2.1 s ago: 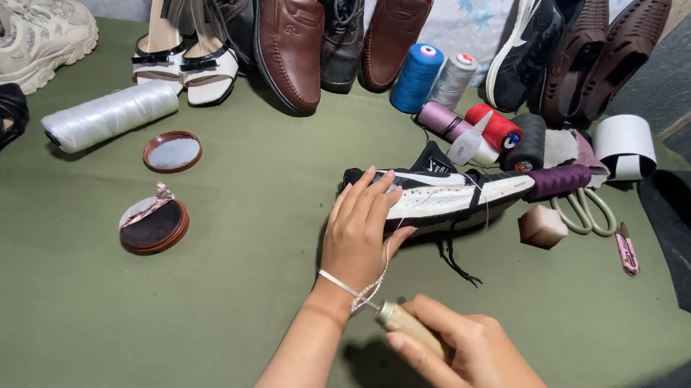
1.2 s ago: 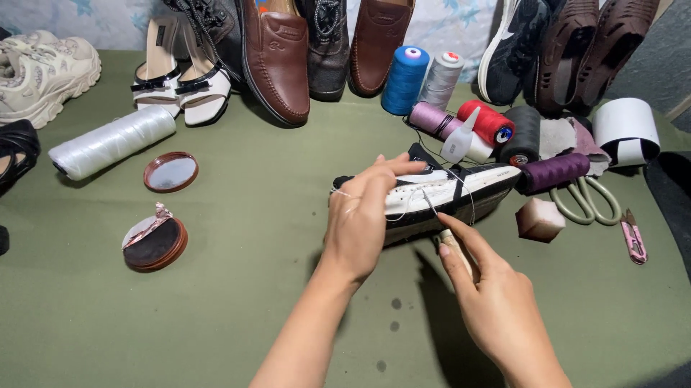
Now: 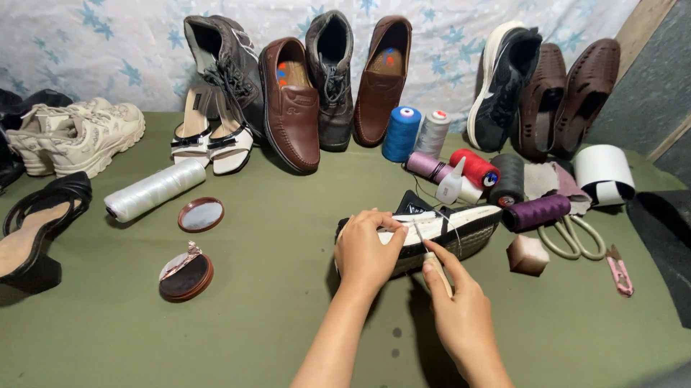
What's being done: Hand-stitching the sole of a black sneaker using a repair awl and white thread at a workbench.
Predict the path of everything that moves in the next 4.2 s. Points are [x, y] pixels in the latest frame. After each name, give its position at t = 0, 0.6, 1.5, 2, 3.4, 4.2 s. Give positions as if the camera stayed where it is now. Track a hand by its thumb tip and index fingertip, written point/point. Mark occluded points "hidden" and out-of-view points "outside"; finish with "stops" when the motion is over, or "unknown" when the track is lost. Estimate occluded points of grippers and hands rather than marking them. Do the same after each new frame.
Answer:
wooden-handled awl: [432, 264] [432, 265] [484, 310] [466, 263] [444, 261] [441, 266]
length of white thread: [408, 224] [402, 222] [331, 242] [417, 223] [417, 226] [420, 228]
left hand: [401, 229]/[400, 232] [412, 235]/[408, 224] [291, 198]/[296, 200] [412, 226]/[409, 219] [408, 226]/[403, 228] [413, 232]/[408, 231]
right hand: [429, 267]/[422, 244] [425, 269]/[413, 244] [461, 312]/[431, 287] [468, 269]/[452, 251] [450, 268]/[432, 247] [444, 271]/[434, 244]

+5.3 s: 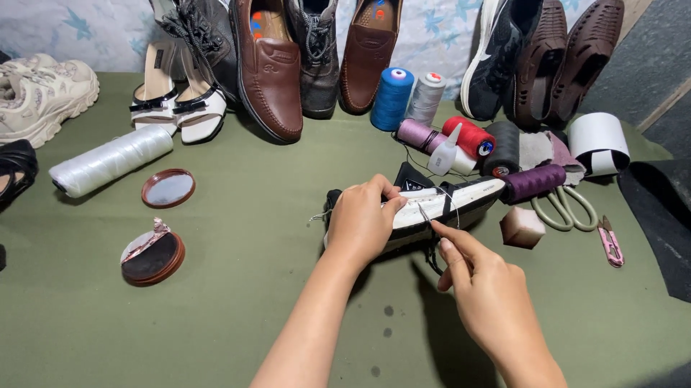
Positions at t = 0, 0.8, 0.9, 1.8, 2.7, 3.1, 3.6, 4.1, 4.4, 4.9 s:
length of white thread: [412, 200] [412, 201] [411, 201] [423, 202] [426, 202] [427, 196] [425, 196] [439, 194] [439, 194] [426, 177]
left hand: [399, 199]/[393, 204] [400, 199]/[391, 205] [400, 199]/[392, 204] [421, 219]/[397, 207] [427, 224]/[397, 209] [425, 205]/[421, 205] [416, 190]/[412, 196] [420, 195]/[418, 201] [407, 202]/[413, 185] [397, 167]/[413, 156]
right hand: [449, 247]/[431, 228] [431, 251]/[424, 225] [433, 251]/[423, 227] [443, 234]/[431, 221] [453, 234]/[435, 223] [453, 230]/[435, 219] [441, 241]/[426, 232] stops

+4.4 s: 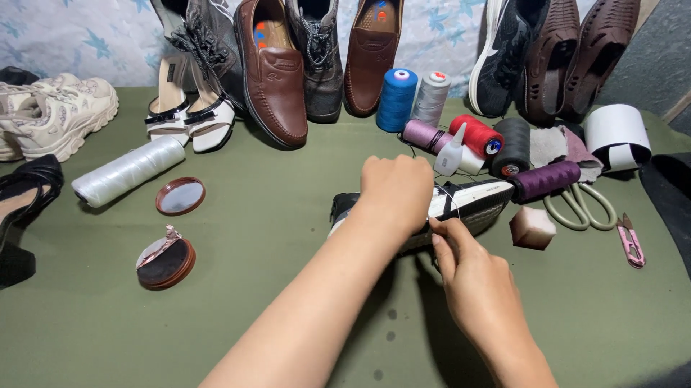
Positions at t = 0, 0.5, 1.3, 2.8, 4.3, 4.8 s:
black sneaker with white sole: [430, 216] [420, 215] [420, 215] [420, 217] [423, 215] [395, 189]
wooden-handled awl: [437, 235] [437, 234] [441, 247] [448, 243] [506, 344] [527, 286]
length of white thread: [443, 194] [426, 178] [371, 206] [426, 202] [436, 255] [434, 298]
left hand: [410, 203]/[416, 185] [396, 169]/[413, 157] [332, 172]/[329, 129] [410, 198]/[411, 201] [406, 185]/[397, 185] [380, 206]/[394, 187]
right hand: [440, 240]/[430, 232] [439, 239]/[429, 235] [441, 257]/[431, 240] [451, 245]/[434, 239] [523, 344]/[492, 316] [521, 296]/[517, 270]

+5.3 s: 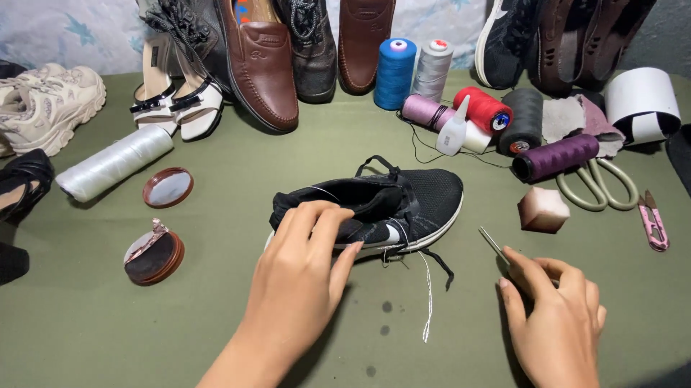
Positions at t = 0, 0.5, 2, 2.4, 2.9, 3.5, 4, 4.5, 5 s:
black sneaker with white sole: [373, 213] [372, 216] [370, 232] [369, 235] [374, 234] [372, 226] [375, 227] [367, 223] [363, 226]
wooden-handled awl: [513, 266] [503, 292] stops
length of white thread: [429, 293] [429, 293] [429, 293] [429, 293] [429, 293] [429, 293] [423, 260] [397, 240] [392, 233]
left hand: [356, 244]/[350, 221] [367, 247]/[342, 226] [365, 285]/[378, 291] [366, 292]/[379, 297] [367, 295]/[380, 299] [381, 275]/[363, 269] [392, 197]/[375, 221] [365, 200]/[373, 193] [349, 191]/[359, 188]
right hand: [505, 286]/[506, 253] [426, 261]/[420, 231] [407, 252]/[424, 188] [427, 225]/[418, 220] [419, 237]/[422, 231] [474, 203]/[489, 186] [443, 273]/[454, 249] [394, 278]/[419, 248] [406, 271]/[422, 249]

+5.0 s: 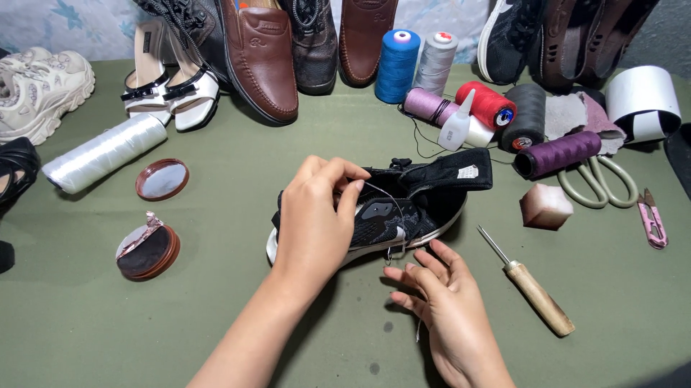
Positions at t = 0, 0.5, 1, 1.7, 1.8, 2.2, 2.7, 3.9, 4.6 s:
black sneaker with white sole: [373, 218] [373, 218] [373, 218] [373, 218] [373, 218] [370, 216] [375, 240] [393, 224] [393, 224]
length of white thread: [403, 226] [384, 205] [289, 264] [300, 261] [306, 256] [329, 255] [431, 291] [454, 238] [409, 280]
left hand: [356, 183]/[366, 180] [328, 183]/[339, 171] [242, 257]/[242, 236] [305, 304]/[305, 274] [317, 299]/[317, 259] [343, 266]/[333, 229] [320, 233]/[304, 241] [317, 279]/[329, 267] [305, 312]/[331, 312]
right hand: [412, 265]/[427, 243] [416, 264]/[436, 240] [378, 286]/[393, 258] [376, 266]/[388, 256] [371, 265]/[382, 260] [399, 237]/[407, 244] [490, 219]/[496, 223] [461, 263]/[426, 264] [405, 297]/[369, 294]

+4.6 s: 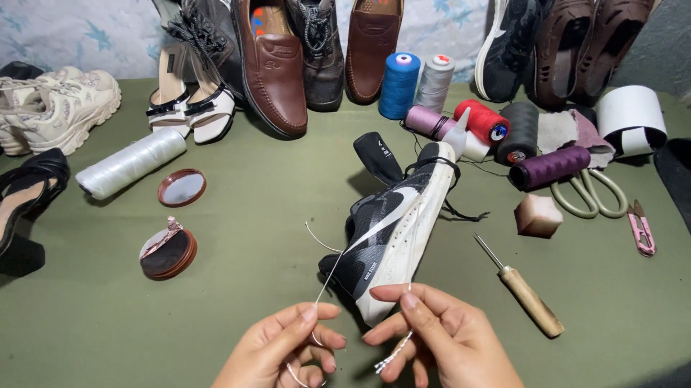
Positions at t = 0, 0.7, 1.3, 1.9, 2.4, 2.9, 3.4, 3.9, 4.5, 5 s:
black sneaker with white sole: [393, 232] [393, 232] [393, 232] [406, 229] [393, 236] [385, 232] [385, 233] [384, 232] [387, 228] [380, 228]
wooden-handled awl: [520, 289] [520, 289] [520, 289] [528, 271] [532, 278] [463, 279] [457, 276] [432, 273] [436, 275] [443, 283]
length of white thread: [409, 282] [419, 268] [475, 297] [414, 268] stops
left hand: [313, 313]/[337, 314] [287, 293]/[307, 280] [219, 341]/[202, 299] [403, 216]/[362, 207] [381, 237]/[356, 194] [376, 225]/[361, 214] [376, 224]/[369, 210] [383, 249]/[378, 209] [387, 243]/[370, 212] [393, 258]/[391, 235]
right hand: [405, 298]/[372, 296] [423, 305]/[396, 306] [527, 347]/[518, 317] [531, 289]/[535, 277] [510, 301]/[515, 277] [466, 306]/[460, 286] [465, 299]/[454, 282] [439, 294]/[434, 279] [438, 294]/[440, 285] [447, 291]/[446, 298]

